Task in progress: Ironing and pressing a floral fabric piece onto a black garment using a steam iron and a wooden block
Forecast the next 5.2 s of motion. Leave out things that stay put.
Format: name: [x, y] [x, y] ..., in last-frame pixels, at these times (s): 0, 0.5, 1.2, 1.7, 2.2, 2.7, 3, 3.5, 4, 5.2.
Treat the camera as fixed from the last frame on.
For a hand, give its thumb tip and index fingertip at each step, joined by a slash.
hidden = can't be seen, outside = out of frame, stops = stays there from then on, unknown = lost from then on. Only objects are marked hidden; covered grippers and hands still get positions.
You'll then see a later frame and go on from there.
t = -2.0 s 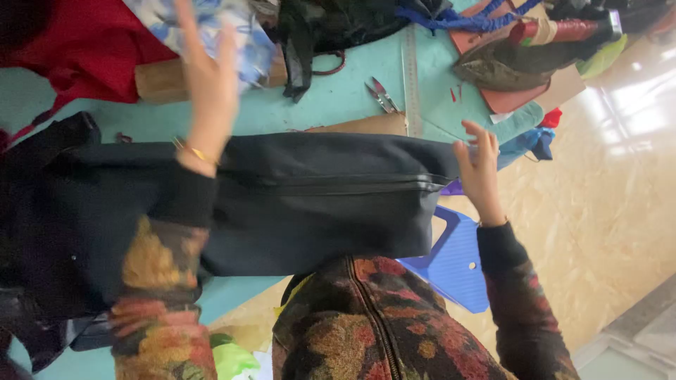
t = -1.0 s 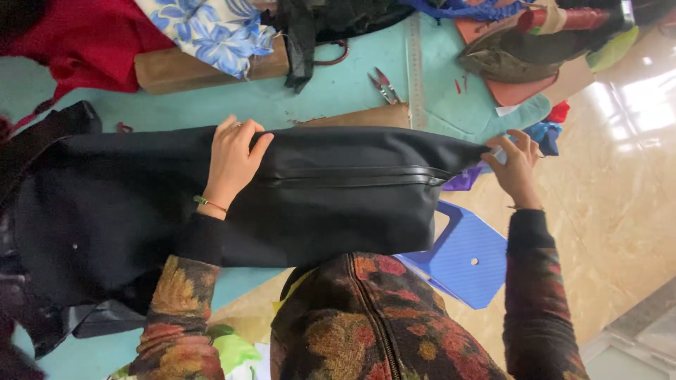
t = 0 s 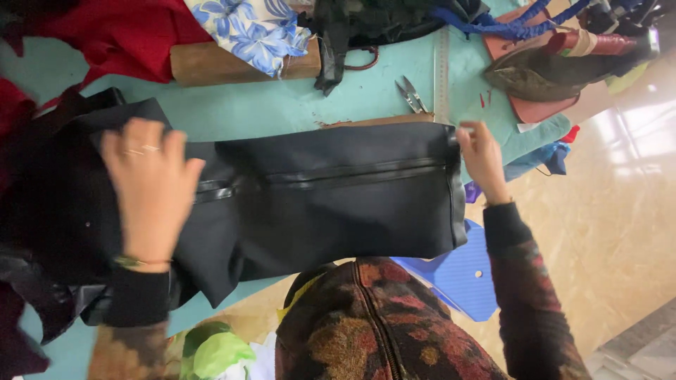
blue and white floral cloth: [254, 28] [254, 28] [254, 28] [254, 28] [240, 21] [371, 160] [393, 159] [396, 166] [419, 109] [372, 172]
left hand: [199, 167]/[176, 142] [303, 197]/[283, 162] [332, 198]/[317, 157] [359, 234]/[366, 194] [268, 65]/[255, 57] [397, 136]/[401, 125] [399, 134]/[403, 114] [426, 131]/[407, 130] [351, 75]/[368, 71] [387, 230]/[367, 191]
right hand: [460, 132]/[461, 126] [466, 144]/[467, 150] [460, 148]/[471, 126] [425, 151]/[426, 124] [437, 154]/[442, 128] [382, 188]/[421, 115] [416, 126]/[414, 125] [417, 131]/[412, 123] [489, 68]/[478, 69] [406, 206]/[402, 172]

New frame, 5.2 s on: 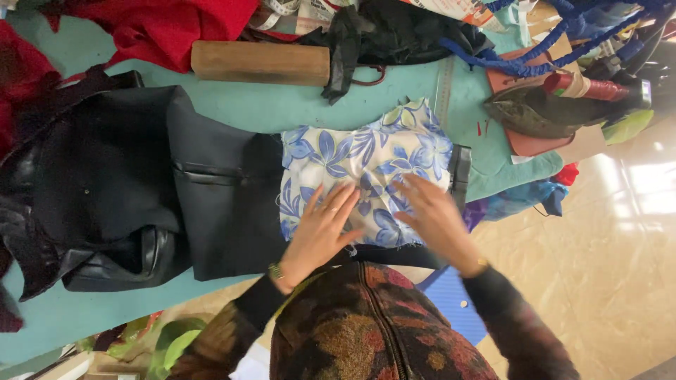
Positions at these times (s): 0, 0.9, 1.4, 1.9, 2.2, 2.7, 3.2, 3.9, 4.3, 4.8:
steam iron with red handle: [565, 103] [568, 103] [526, 140] [369, 187] [353, 182] [401, 195] [346, 183] [397, 186] stops
left hand: [371, 233]/[358, 195] [393, 220]/[378, 181] [328, 204]/[305, 175] [282, 205]/[269, 181] [281, 201]/[276, 184] [279, 197]/[280, 221] [276, 200]/[277, 202] [276, 198]/[290, 215] [294, 173]/[291, 172] [276, 85]/[281, 35]
right hand: [393, 215]/[393, 181] [552, 104]/[579, 59] [509, 125]/[512, 96] [329, 193]/[348, 171] [306, 189]/[328, 166] [363, 203]/[387, 183] [293, 190]/[324, 169] [353, 187]/[387, 177] [355, 190]/[382, 173] [351, 187]/[380, 170]

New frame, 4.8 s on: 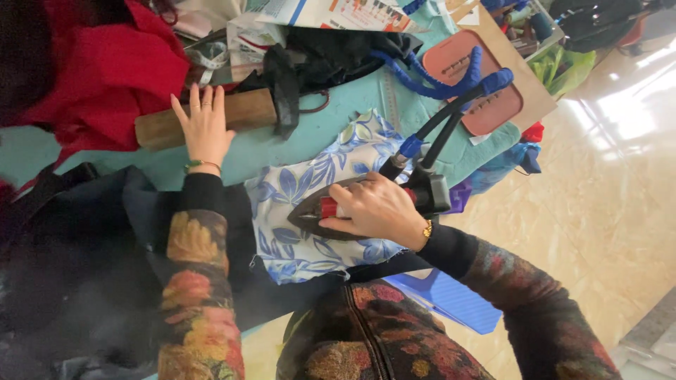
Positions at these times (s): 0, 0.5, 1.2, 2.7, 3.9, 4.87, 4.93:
steam iron with red handle: [364, 206] [366, 201] [313, 213] [486, 181] [510, 98] stops
wooden block: [206, 118] [213, 86] [149, 233] [319, 221] [279, 169] [256, 94] [255, 97]
left hand: [231, 135]/[221, 89] [218, 119]/[184, 79] [89, 247]/[155, 208] [350, 232]/[356, 188] [311, 188]/[323, 143] [279, 113]/[289, 75] [282, 113]/[288, 77]
right hand: [321, 222]/[344, 199] [318, 220]/[345, 194] [259, 237]/[289, 208] [469, 180]/[476, 165] [472, 153]/[478, 131] [427, 189]/[431, 177] [420, 183]/[423, 171]

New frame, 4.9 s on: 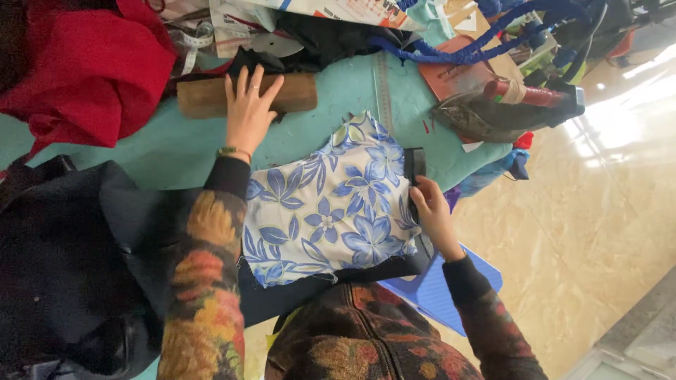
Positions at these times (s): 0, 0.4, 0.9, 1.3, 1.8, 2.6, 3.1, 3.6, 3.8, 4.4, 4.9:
black garment: [171, 250] [171, 250] [171, 250] [171, 250] [190, 269] [178, 268] [178, 263] [181, 268] stops
blue and white floral cloth: [331, 208] [326, 208] [362, 71] [367, 75] [367, 75] [367, 75] [367, 75] [367, 75] [366, 74] [370, 62] [401, 168]
left hand: [275, 113]/[282, 76] [255, 192]/[247, 168] [246, 226]/[236, 202] [266, 182]/[252, 174] [214, 223]/[191, 213] [273, 306]/[253, 293] [178, 334]/[182, 334] [309, 276]/[301, 242] [345, 252]/[329, 213] [338, 238]/[324, 206] [376, 155]/[376, 132]
right hand: [413, 190]/[417, 178] [401, 170]/[404, 180] [445, 18]/outside [433, 157]/[441, 162] [405, 204]/[405, 197] [426, 228]/[417, 227] [398, 246]/[395, 245] [398, 164]/[398, 165] [362, 124]/[362, 120] [383, 88]/[383, 90] [386, 132]/[393, 135]

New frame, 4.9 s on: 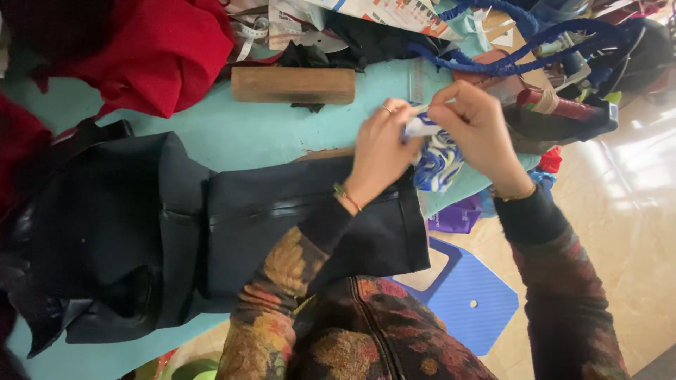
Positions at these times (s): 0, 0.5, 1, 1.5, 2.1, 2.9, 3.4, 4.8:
blue and white floral cloth: [435, 150] [385, 75] [348, 185] stops
steam iron with red handle: [544, 116] [544, 116] [544, 116] [544, 116] [539, 121] [385, 199] [389, 201] [391, 201]
right hand: [427, 111]/[433, 114] [494, 51]/[484, 46] [457, 216]/[449, 198] [390, 232]/[387, 189] [523, 119]/[541, 105] [357, 213]/[374, 193] [366, 207]/[386, 192] [359, 211]/[372, 182]

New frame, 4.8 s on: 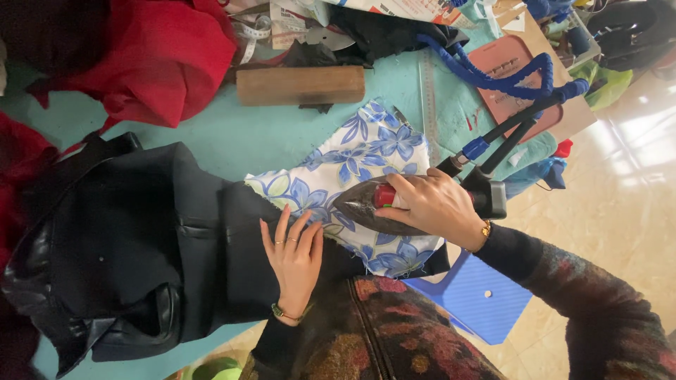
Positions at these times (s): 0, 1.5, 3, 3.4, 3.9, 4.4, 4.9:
steam iron with red handle: [412, 203] [412, 203] [414, 201] [417, 201] [426, 194] [426, 191] [422, 196]
wooden block: [300, 85] [300, 85] [300, 85] [300, 85] [296, 84] [289, 79] [216, 67]
left hand: [323, 227]/[321, 224] [323, 228]/[320, 225] [325, 223]/[323, 222] [312, 146]/[301, 129] [294, 108]/[298, 61] [288, 106]/[291, 60] [226, 86]/[220, 81]

